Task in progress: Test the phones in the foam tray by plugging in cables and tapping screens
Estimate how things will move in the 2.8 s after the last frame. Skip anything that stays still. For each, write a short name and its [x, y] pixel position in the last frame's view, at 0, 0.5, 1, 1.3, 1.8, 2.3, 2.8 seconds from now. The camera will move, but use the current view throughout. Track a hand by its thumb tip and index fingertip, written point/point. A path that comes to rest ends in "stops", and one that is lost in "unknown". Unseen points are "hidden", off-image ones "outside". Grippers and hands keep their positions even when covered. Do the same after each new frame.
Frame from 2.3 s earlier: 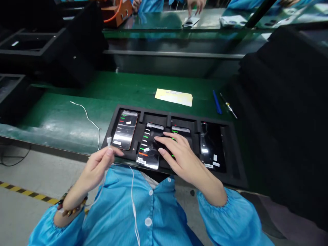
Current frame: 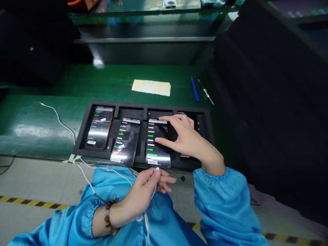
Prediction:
white USB charging cable: [95, 193] [97, 193] [109, 209] stops
white earphone cable: [73, 135] [73, 135] [73, 135] [73, 135] [79, 136] [79, 132] [87, 131]
left hand: [164, 167]/[168, 177] [162, 163]/[167, 174] [99, 168]/[106, 173] [47, 150]/[51, 153] [59, 104]/[55, 104] [71, 90]/[71, 92] [81, 89]/[81, 91]
right hand: [155, 137]/[158, 120] [154, 142]/[163, 128] [169, 135]/[168, 121] [178, 137]/[173, 129] [184, 133]/[180, 130] [187, 130]/[183, 129] [188, 128]/[183, 128]

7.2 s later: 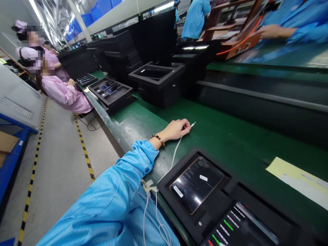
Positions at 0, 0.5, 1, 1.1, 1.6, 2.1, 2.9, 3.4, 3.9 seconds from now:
white earphone cable: [173, 159] [177, 156] [171, 156] [172, 154] [171, 152] [175, 152] [175, 153] [174, 151] [168, 155]
left hand: [189, 129]/[188, 130] [189, 130]/[187, 130] [191, 128]/[188, 128] [191, 128]/[188, 127] [192, 127]/[186, 128] [192, 129]/[186, 129] [196, 131]/[186, 129] [193, 131]/[186, 129] [194, 131]/[185, 129]

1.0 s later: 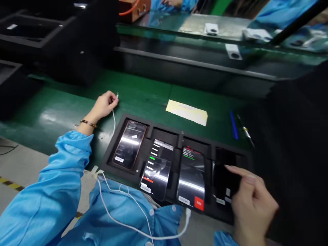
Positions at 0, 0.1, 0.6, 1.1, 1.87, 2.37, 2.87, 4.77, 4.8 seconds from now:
white USB charging cable: [131, 228] [131, 228] [131, 228] [131, 228] [131, 228] [131, 228] [131, 228] [116, 216] [116, 216]
white earphone cable: [113, 133] [113, 130] [112, 130] [115, 128] [115, 129] [114, 128] [110, 133] [167, 213] [168, 214]
left hand: [117, 100]/[115, 101] [117, 100]/[114, 100] [118, 99]/[113, 102] [118, 101]/[113, 103] [121, 101]/[114, 103] [120, 103]/[114, 103] [120, 102]/[114, 103] [191, 220]/[184, 211] [191, 220]/[184, 211]
right hand: [248, 178]/[228, 171] [247, 175]/[227, 169] [248, 176]/[227, 169] [246, 175]/[228, 171] [246, 175]/[228, 170] [245, 177]/[230, 170] [210, 184]/[199, 172] [203, 159]/[192, 149] [202, 160]/[191, 150]

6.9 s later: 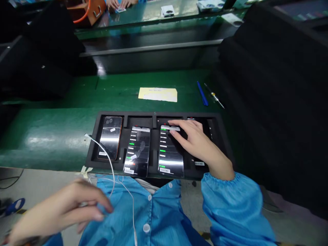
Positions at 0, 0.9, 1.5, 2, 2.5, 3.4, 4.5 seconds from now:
white USB charging cable: [110, 163] [110, 163] [110, 163] [110, 163] [110, 163] [110, 163] [110, 186]
white earphone cable: hidden [156, 209] [158, 208] [171, 196] [153, 203] stops

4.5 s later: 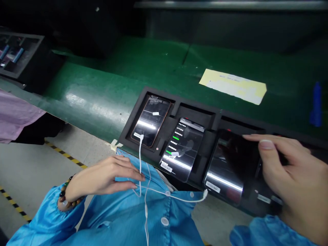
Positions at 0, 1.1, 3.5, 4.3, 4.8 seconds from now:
white USB charging cable: [140, 171] [138, 178] [121, 107] [111, 114] [111, 114]
black foam tray: [208, 143] [208, 143] [189, 146] [186, 130] [186, 130]
left hand: [136, 188]/[147, 184] [144, 185]/[139, 186] [146, 64]/[145, 61] [142, 53]/[143, 61] [142, 58]/[142, 63]
right hand: [259, 144]/[244, 141] [256, 142]/[241, 141] outside/[315, 161] [204, 161]/[206, 145] [199, 173]/[192, 157]

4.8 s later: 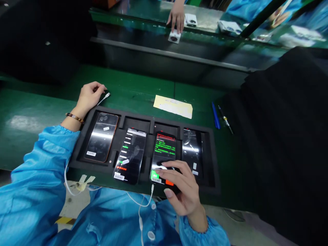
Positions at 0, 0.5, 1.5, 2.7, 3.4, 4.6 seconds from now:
right hand: [165, 188]/[157, 176] [167, 190]/[158, 178] [173, 174]/[164, 167] [164, 192]/[158, 174] [154, 161]/[164, 147] [207, 151]/[201, 143]

